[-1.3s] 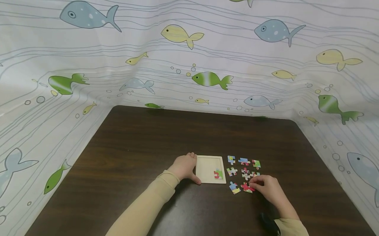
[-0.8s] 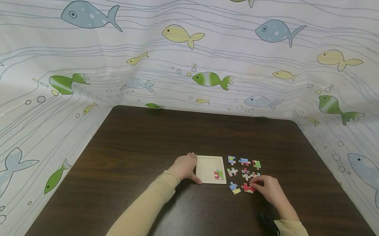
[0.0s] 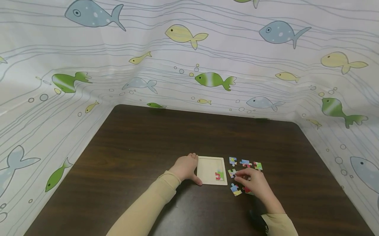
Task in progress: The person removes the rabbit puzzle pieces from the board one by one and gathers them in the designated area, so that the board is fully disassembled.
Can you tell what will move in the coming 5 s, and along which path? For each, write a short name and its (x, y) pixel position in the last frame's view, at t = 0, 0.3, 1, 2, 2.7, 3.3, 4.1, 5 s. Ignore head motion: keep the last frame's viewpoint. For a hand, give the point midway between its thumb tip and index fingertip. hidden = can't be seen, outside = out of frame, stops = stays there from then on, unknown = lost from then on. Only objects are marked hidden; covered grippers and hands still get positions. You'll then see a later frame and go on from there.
green and red puzzle piece: (220, 176) (220, 176) (220, 176) (220, 176) (219, 176) (226, 175) (243, 178) (262, 188)
right hand: (233, 179) (227, 178) (219, 177) (218, 180) (219, 179) (227, 175) (244, 178) (263, 187)

